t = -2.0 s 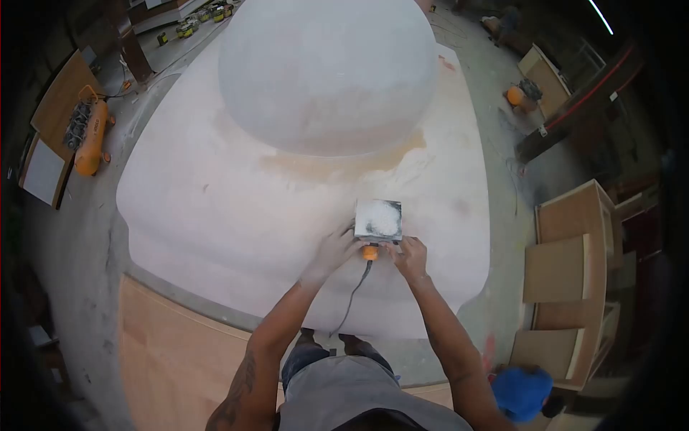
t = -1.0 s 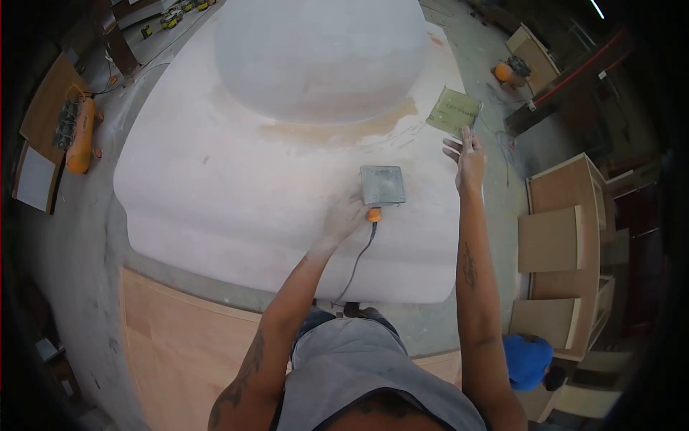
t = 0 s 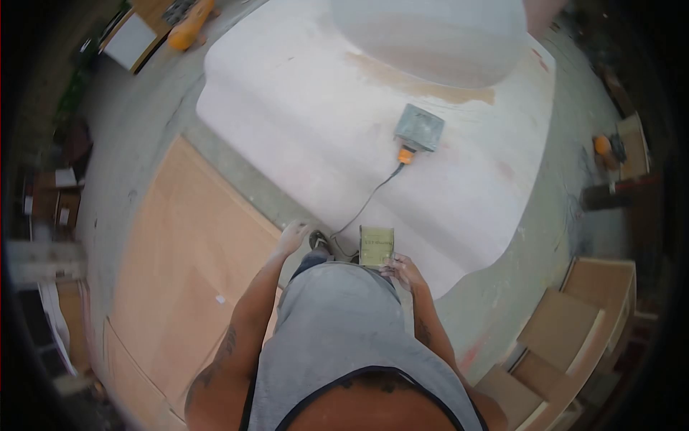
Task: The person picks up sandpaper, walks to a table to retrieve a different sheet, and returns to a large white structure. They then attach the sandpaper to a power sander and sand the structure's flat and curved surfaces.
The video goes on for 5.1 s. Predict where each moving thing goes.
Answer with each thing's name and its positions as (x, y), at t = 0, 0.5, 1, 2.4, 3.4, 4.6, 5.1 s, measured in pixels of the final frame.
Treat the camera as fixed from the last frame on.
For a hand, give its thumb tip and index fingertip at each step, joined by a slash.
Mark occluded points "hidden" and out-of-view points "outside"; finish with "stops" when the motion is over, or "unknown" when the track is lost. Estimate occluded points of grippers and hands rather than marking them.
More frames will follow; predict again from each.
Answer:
worn dusty sandpaper sheet with green backing: (376, 247) (335, 250) (291, 207) (172, 77) (160, 40) (137, 29) (121, 14)
left hand: (309, 225)/(306, 222) (279, 321)/(284, 323) (200, 262)/(204, 261) (106, 122)/(112, 121) (105, 25)/(107, 23) (108, 38)/(110, 40) (105, 44)/(108, 42)
right hand: (386, 258)/(382, 257) (342, 259)/(339, 264) (293, 220)/(294, 219) (166, 75)/(168, 77) (158, 35)/(161, 35) (136, 27)/(136, 28) (118, 12)/(119, 12)

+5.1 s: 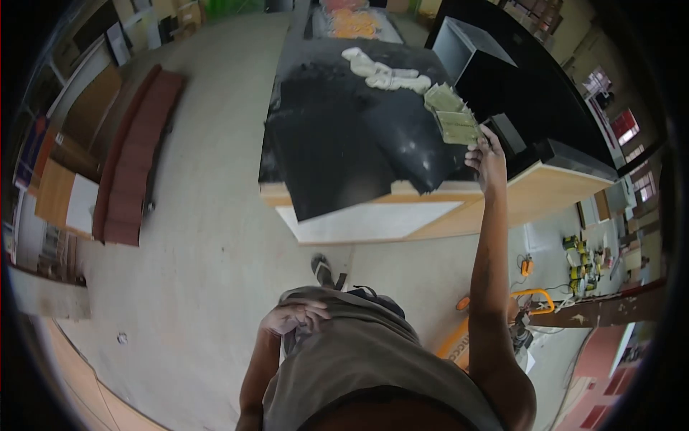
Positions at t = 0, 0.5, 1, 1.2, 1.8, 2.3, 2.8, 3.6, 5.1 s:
worn dusty sandpaper sheet with green backing: (459, 127) (447, 104) (447, 104) (447, 104) hidden hidden hidden hidden hidden
fresh black sandpaper sheet with green printed backing: hidden (302, 86) (304, 87) (308, 64) (310, 328) outside outside hidden hidden
left hand: (296, 304)/(320, 302) (276, 95)/(271, 98) (292, 94)/(278, 94) (292, 74)/(283, 78) (315, 369)/(309, 344) outside outside unknown
right hand: (480, 137)/(478, 127) (478, 134)/(476, 128) (497, 134)/(489, 134) (465, 127)/(460, 125) (340, 310)/(332, 309) outside outside unknown

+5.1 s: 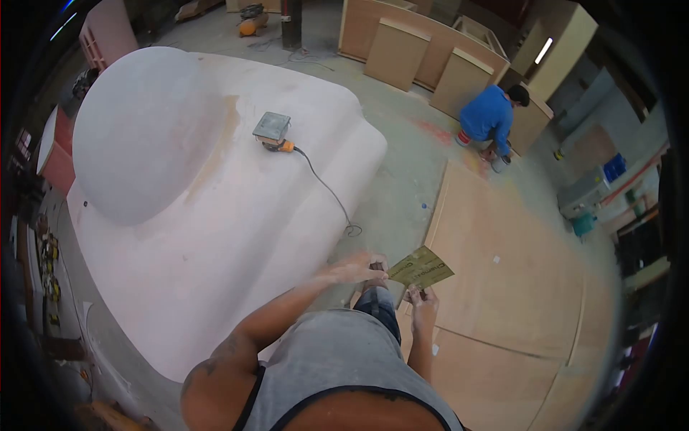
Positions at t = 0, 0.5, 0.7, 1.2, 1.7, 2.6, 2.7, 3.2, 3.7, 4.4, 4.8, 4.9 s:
fresh black sandpaper sheet with green printed backing: (420, 268) (363, 142) (325, 115) (243, 109) (243, 117) (249, 112) stops
left hand: (384, 279)/(380, 274) (278, 143)/(278, 145) (261, 132)/(250, 137) (267, 118)/(251, 132) (268, 120)/(253, 137) (251, 137)/(254, 132) (251, 137)/(254, 133) (249, 134)/(252, 134) stops
right hand: (411, 286)/(410, 284) (379, 154)/(377, 156) (344, 128)/(341, 130) (257, 106)/(252, 108) (260, 116)/(256, 122) (267, 112)/(268, 118) stops

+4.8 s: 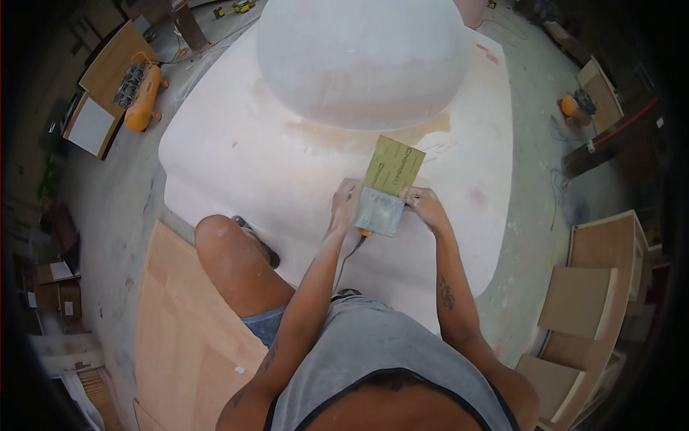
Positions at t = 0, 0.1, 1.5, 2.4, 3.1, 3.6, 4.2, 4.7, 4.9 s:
fresh black sandpaper sheet with green printed backing: (394, 167) (394, 167) (379, 163) stops

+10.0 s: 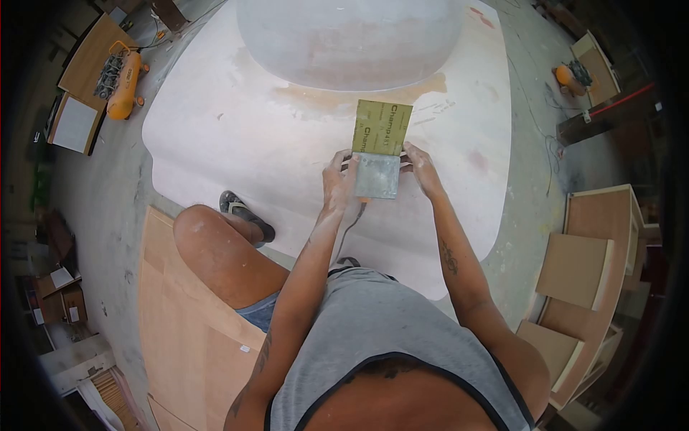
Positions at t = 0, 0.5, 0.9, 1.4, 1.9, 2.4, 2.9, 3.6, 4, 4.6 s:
right hand: (408, 142)/(394, 151) (399, 150)/(393, 155) (396, 151)/(391, 155) (396, 151)/(390, 153) (395, 151)/(389, 154) (395, 151)/(392, 156) (397, 151)/(392, 160) (395, 151)/(392, 161) (400, 153)/(394, 157) (404, 152)/(398, 157)

